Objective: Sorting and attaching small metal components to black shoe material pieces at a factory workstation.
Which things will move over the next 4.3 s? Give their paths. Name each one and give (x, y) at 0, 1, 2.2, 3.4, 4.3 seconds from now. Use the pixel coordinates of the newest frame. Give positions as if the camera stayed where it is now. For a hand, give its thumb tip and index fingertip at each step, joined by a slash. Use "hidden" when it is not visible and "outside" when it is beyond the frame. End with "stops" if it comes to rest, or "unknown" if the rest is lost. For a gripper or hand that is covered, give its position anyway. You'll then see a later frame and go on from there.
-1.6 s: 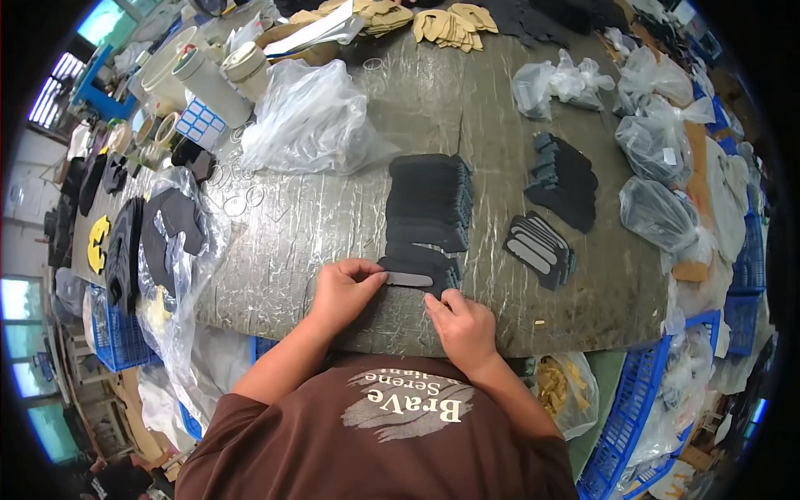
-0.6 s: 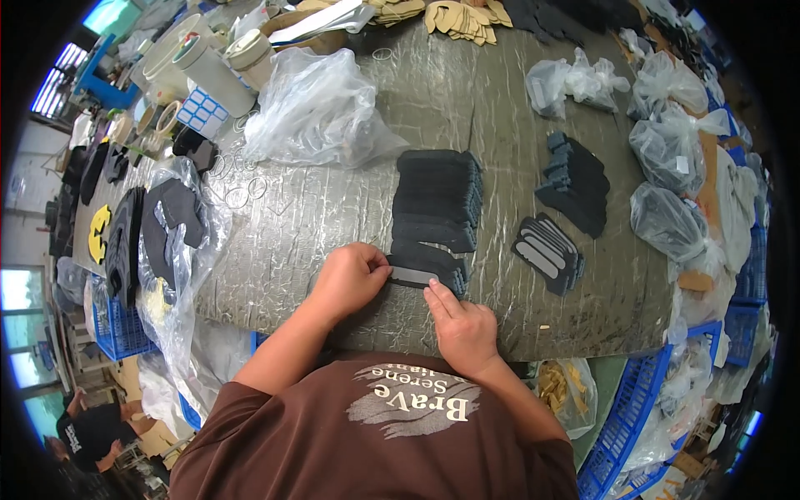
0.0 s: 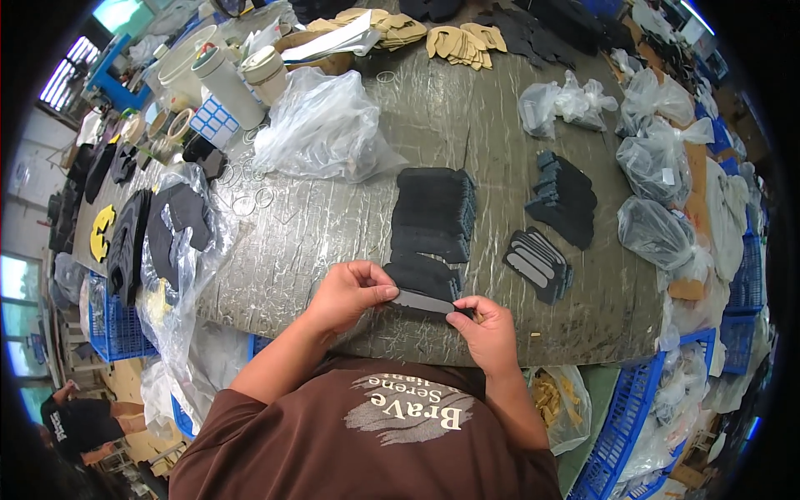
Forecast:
grey oblong strip: (422, 301) (421, 296) (474, 289) hidden hidden
black shoe material piece: (422, 307) (434, 309) (474, 295) hidden hidden
large translucent plastic bag: (322, 127) (322, 127) (322, 127) (314, 138) (251, 146)
left hand: (390, 293)/(385, 289) (411, 307)/(412, 300) (430, 306)/(431, 293) (291, 112)/(303, 107) (244, 91)/(245, 76)
right hand: (446, 317)/(449, 308) (443, 315)/(440, 311) (494, 307)/(497, 304) (492, 251)/(508, 222) (289, 76)/(299, 79)

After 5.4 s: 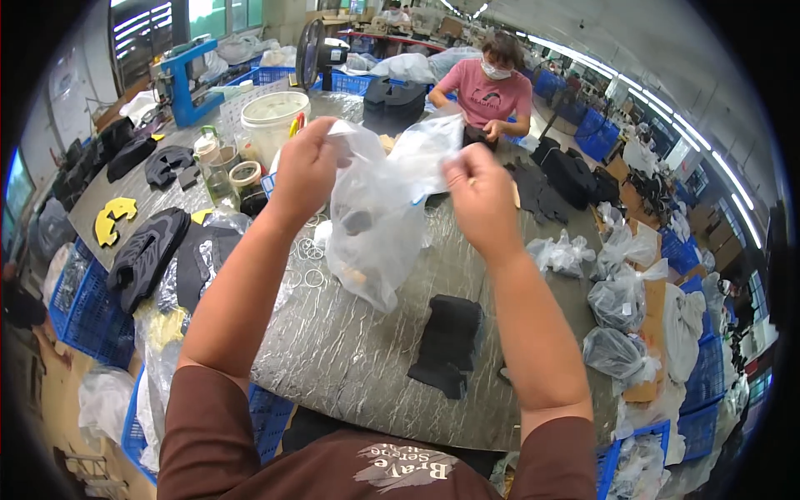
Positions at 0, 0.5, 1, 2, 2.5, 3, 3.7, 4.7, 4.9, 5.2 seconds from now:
large translucent plastic bag: (378, 212) (396, 194) (505, 366) hidden hidden hidden hidden hidden hidden hidden
bundle of grey and tan strips: hidden (391, 338) (391, 338) (391, 338) (375, 340) (357, 360) (351, 350) (366, 354) stops
white rubber band: hidden hidden hidden hidden (363, 337) (360, 363) (354, 353) (358, 361) stops
left hand: (331, 140)/(341, 133) (356, 172)/(377, 146) (486, 376)/(500, 348) (342, 326)/(370, 307) (353, 351)/(359, 323) (341, 362)/(343, 341) (336, 355)/(337, 337) (355, 374)/(366, 342) (355, 371)/(360, 342) (351, 365)/(357, 342)
right hand: (443, 165)/(453, 174) (377, 229)/(411, 164) (515, 387)/(516, 348) (612, 446)/(614, 448) (450, 383)/(458, 361) (357, 376)/(368, 348) (373, 371)/(373, 350) (366, 372)/(387, 326) (367, 372)/(381, 335) (367, 372)/(370, 351)

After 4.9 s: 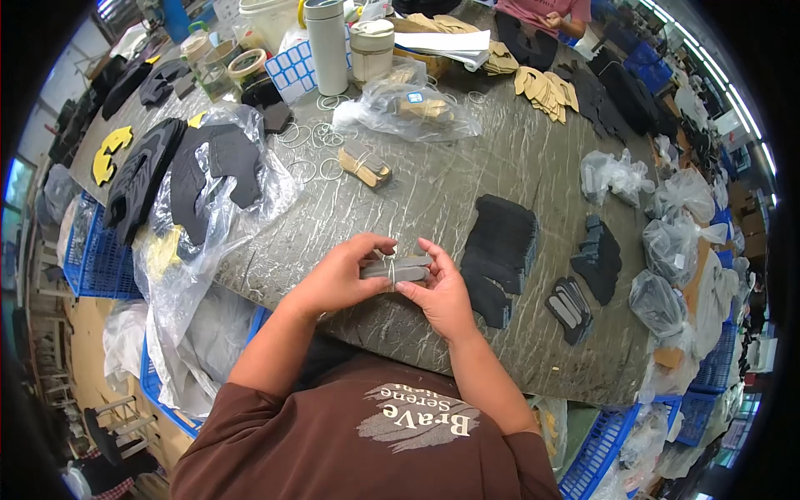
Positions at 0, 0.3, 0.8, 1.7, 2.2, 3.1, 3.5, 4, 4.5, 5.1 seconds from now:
bundle of grey and tan strips: (395, 269) (393, 273) (401, 272) (404, 286) (394, 300) (426, 252) (429, 259) (423, 258) (425, 280) (443, 235)
white rubber band: (392, 269) (393, 270) (402, 272) (396, 279) (392, 299) (424, 251) (425, 257) (423, 254) (397, 254) (352, 209)
left hand: (383, 287)/(390, 250) (378, 279)/(387, 250) (343, 249)/(350, 245) (378, 293)/(380, 288) (371, 271)/(369, 274) (408, 270)/(409, 257) (400, 263)/(398, 262) (422, 268)/(416, 260) (396, 249)/(390, 250) (348, 193)/(351, 201)
right hand: (397, 288)/(417, 241) (397, 288)/(402, 259) (410, 283)/(414, 259) (402, 288)/(406, 276) (398, 317)/(385, 288) (422, 270)/(419, 240) (425, 276)/(424, 245) (414, 279)/(424, 242) (429, 302)/(417, 267) (446, 249)/(435, 224)

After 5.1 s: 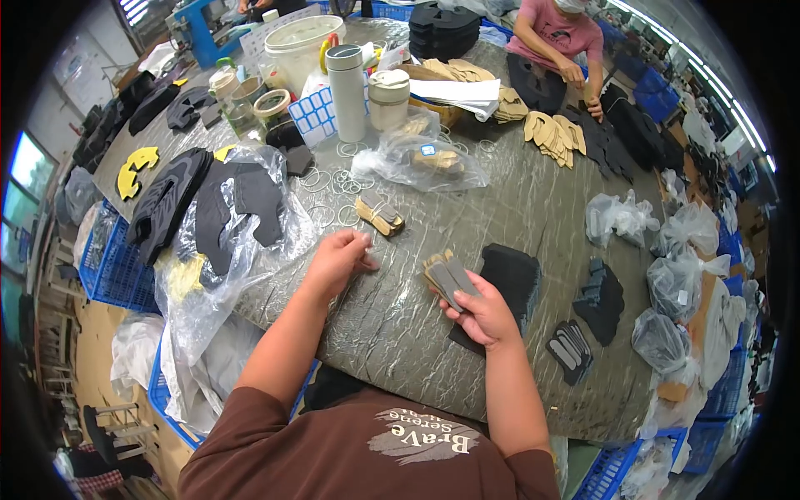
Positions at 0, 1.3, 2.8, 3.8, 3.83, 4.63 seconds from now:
bundle of grey and tan strips: (451, 282) (437, 222) stops
small stack of grey strips: hidden (434, 249) (405, 299) (403, 304) (402, 303) (444, 340)
left hand: (365, 238)/(368, 246) (412, 239)/(421, 228) (385, 293)/(388, 285) (387, 294)/(396, 284) (384, 291)/(391, 279) (429, 323)/(462, 315)
right hand: (454, 295)/(446, 271) (446, 264)/(453, 247) (419, 310)/(423, 297) (419, 313)/(418, 306) (418, 313)/(416, 305) (459, 356)/(482, 326)

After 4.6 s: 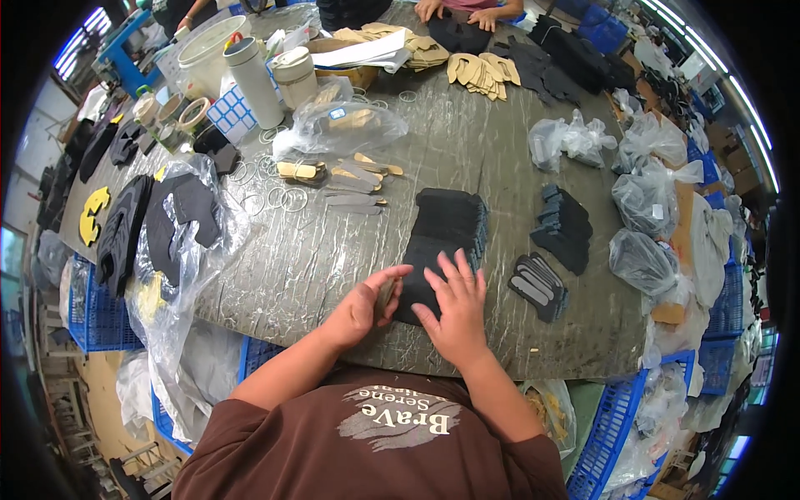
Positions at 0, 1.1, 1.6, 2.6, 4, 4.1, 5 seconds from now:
small stack of grey strips: (386, 296) (409, 327) (368, 297) (382, 302) hidden hidden (357, 308)
grey oblong strip: hidden (429, 352) (411, 312) (413, 317) (520, 289) stops
black shoe material piece: (415, 314) (415, 314) (415, 314) (414, 322) (520, 294) stops
left hand: (359, 280)/(404, 267) (413, 334)/(419, 325) (387, 308)/(385, 306) (390, 311)/(386, 306) (449, 367)/(449, 298) (446, 359)/(451, 299) (376, 249)/(380, 268)
right hand: (414, 311)/(429, 274) (425, 325)/(423, 325) (439, 346)/(440, 336) (437, 347)/(435, 338) (430, 334)/(429, 335) (429, 332)/(428, 333) (485, 373)/(490, 364)

